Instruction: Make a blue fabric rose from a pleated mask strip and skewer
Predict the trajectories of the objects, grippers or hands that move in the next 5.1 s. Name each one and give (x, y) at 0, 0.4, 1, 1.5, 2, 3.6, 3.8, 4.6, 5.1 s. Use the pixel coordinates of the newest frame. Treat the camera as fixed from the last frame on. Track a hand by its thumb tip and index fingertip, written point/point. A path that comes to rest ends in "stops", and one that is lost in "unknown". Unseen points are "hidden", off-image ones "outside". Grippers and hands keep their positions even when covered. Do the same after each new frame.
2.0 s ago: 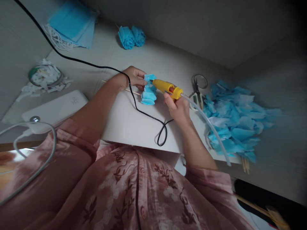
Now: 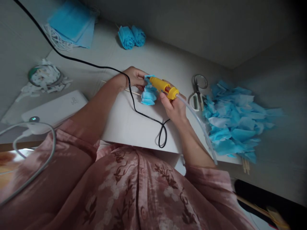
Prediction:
yellow hot glue gun: (164, 87) (165, 87) (167, 86) (170, 86) (172, 86) (169, 84) (173, 83) (168, 85) (170, 84)
right hand: (161, 94)/(159, 87) (161, 94)/(159, 91) (163, 93)/(162, 84) (165, 91)/(164, 91) (170, 91)/(166, 96) (169, 86)/(160, 94) (173, 87)/(162, 90) (168, 89)/(159, 96) (169, 87)/(160, 95)

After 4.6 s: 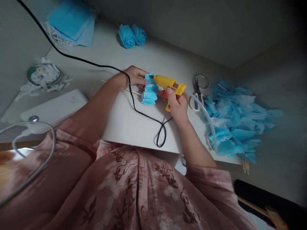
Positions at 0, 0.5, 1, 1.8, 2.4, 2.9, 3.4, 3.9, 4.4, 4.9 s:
yellow hot glue gun: (169, 84) (170, 83) (170, 84) (173, 85) (175, 84) (179, 75) (178, 83) (176, 83) stops
right hand: (168, 88)/(160, 95) (170, 87)/(161, 95) (171, 87)/(161, 94) (174, 86)/(164, 93) (177, 85)/(168, 90) (179, 77)/(171, 89) (179, 84)/(171, 90) (176, 83)/(169, 91) (179, 82)/(170, 89) (176, 82)/(167, 89)

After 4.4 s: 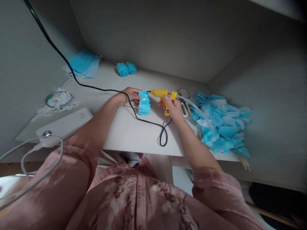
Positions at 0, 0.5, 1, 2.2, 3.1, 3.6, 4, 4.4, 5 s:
yellow hot glue gun: (163, 95) (162, 95) (163, 96) (159, 98) (161, 98) (161, 99) (158, 101) (158, 100) (161, 100)
right hand: (164, 94)/(160, 101) (162, 95)/(158, 101) (164, 96)/(159, 103) (157, 99)/(159, 111) (160, 99)/(162, 109) (161, 101)/(159, 111) (157, 102)/(158, 113) (157, 103)/(160, 114) (159, 102)/(164, 113)

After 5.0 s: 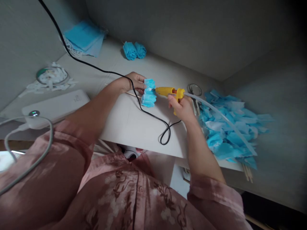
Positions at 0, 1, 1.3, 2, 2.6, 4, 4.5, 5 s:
yellow hot glue gun: (170, 93) (165, 89) (165, 88) (168, 88) (172, 88) (171, 81) (169, 72) (172, 60)
right hand: (168, 95)/(170, 108) (163, 93)/(160, 100) (161, 92)/(159, 97) (165, 91)/(163, 100) (168, 90)/(167, 98) (172, 86)/(173, 81) (172, 81)/(172, 71) (177, 76)/(180, 59)

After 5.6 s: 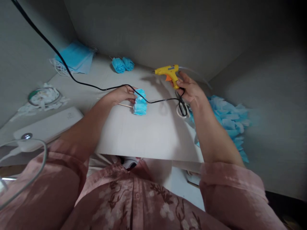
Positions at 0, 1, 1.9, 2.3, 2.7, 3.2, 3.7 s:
yellow hot glue gun: (169, 72) (160, 71) (145, 67) (145, 68) (144, 70) (145, 71) (155, 43)
pleated blue mask strip on skewer: (140, 103) (139, 110) stops
left hand: (140, 99)/(141, 96) (149, 84)/(149, 89) (149, 83)/(149, 84) (149, 86)/(149, 87) (146, 91)/(151, 92) (146, 94)/(152, 95) (158, 61)/(157, 70)
right hand: (175, 83)/(178, 72) (157, 87)/(169, 67) (172, 95)/(179, 81) (182, 97)/(175, 96) (174, 93)/(174, 95) (174, 94)/(171, 99) (183, 63)/(179, 68)

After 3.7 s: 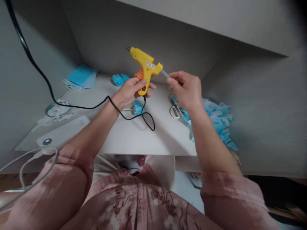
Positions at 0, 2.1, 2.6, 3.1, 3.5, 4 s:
yellow hot glue gun: (146, 65) (166, 84) stops
left hand: (149, 76)/(150, 82) (135, 81)/(135, 80) (128, 87)/(128, 84) (127, 102)/(128, 103) (131, 100)/(132, 102) (132, 100)/(132, 103)
right hand: (167, 76)/(165, 79) (172, 83)/(173, 83) (158, 104)/(154, 104) (149, 104)/(144, 103) (144, 100)/(140, 98) (154, 96)/(150, 94)

